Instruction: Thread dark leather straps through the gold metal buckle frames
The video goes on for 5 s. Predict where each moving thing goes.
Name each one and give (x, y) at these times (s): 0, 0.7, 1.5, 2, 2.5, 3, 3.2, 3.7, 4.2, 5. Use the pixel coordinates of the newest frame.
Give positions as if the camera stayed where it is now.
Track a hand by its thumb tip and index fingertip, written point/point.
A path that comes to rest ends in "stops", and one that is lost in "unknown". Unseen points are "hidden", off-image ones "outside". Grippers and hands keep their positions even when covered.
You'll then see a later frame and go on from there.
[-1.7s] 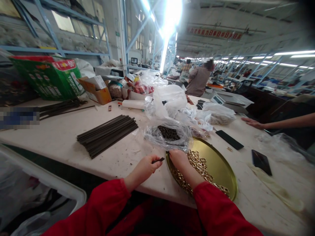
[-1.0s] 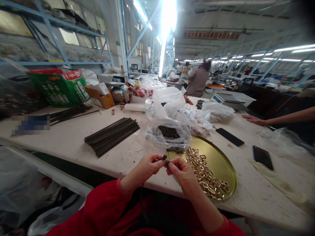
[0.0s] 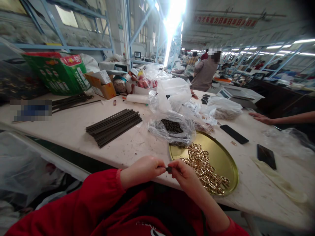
dark leather strap: (165, 168) (169, 165) (166, 173) (164, 177) (163, 186) (165, 189) (164, 195) (163, 185) (164, 182) (168, 184)
gold metal buckle: hidden hidden (169, 173) (179, 174) (177, 183) (175, 188) (174, 187) (170, 185) (172, 181) (175, 183)
small dark leather loop: (170, 170) (173, 164) hidden hidden hidden hidden hidden hidden hidden hidden
left hand: (165, 169)/(163, 175) (168, 167)/(172, 172) (168, 172)/(170, 160) (166, 181)/(170, 170) (163, 187)/(166, 176) (166, 191)/(167, 183) (165, 193)/(162, 200) (162, 184)/(160, 192) (165, 183)/(162, 190) (174, 188)/(165, 192)
right hand: (171, 169)/(168, 169) (173, 166)/(170, 162) (170, 174)/(165, 170) (173, 173)/(173, 172) (170, 183)/(171, 184) (169, 188)/(167, 188) (170, 188)/(164, 182) (173, 185)/(169, 181) (176, 183)/(173, 178) (169, 189)/(171, 178)

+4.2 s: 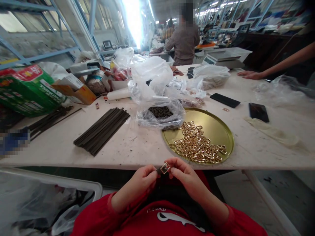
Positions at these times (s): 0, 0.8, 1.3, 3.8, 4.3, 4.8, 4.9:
dark leather strap: (158, 172) (161, 173) (161, 171) hidden hidden (128, 144) (128, 144)
gold metal buckle: (165, 168) (168, 168) (168, 165) hidden hidden (150, 134) (150, 134)
dark leather strap: hidden hidden hidden hidden hidden (194, 208) (197, 200)
left hand: (159, 173)/(159, 179) (166, 176)/(160, 181) (163, 173)/(163, 181) unknown
right hand: (168, 170)/(166, 165) (164, 178)/(164, 166) (165, 168)/(163, 168) unknown

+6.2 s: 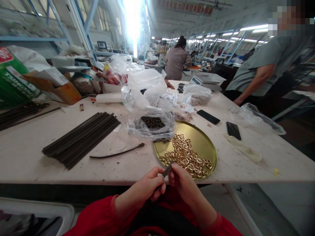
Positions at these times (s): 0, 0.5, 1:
dark leather strap: (165, 173) (165, 163) (137, 162)
left hand: (166, 179)/(169, 178) (138, 169)/(134, 172) (150, 150)/(152, 152)
right hand: (171, 165)/(171, 175) (199, 157)/(201, 163) unknown

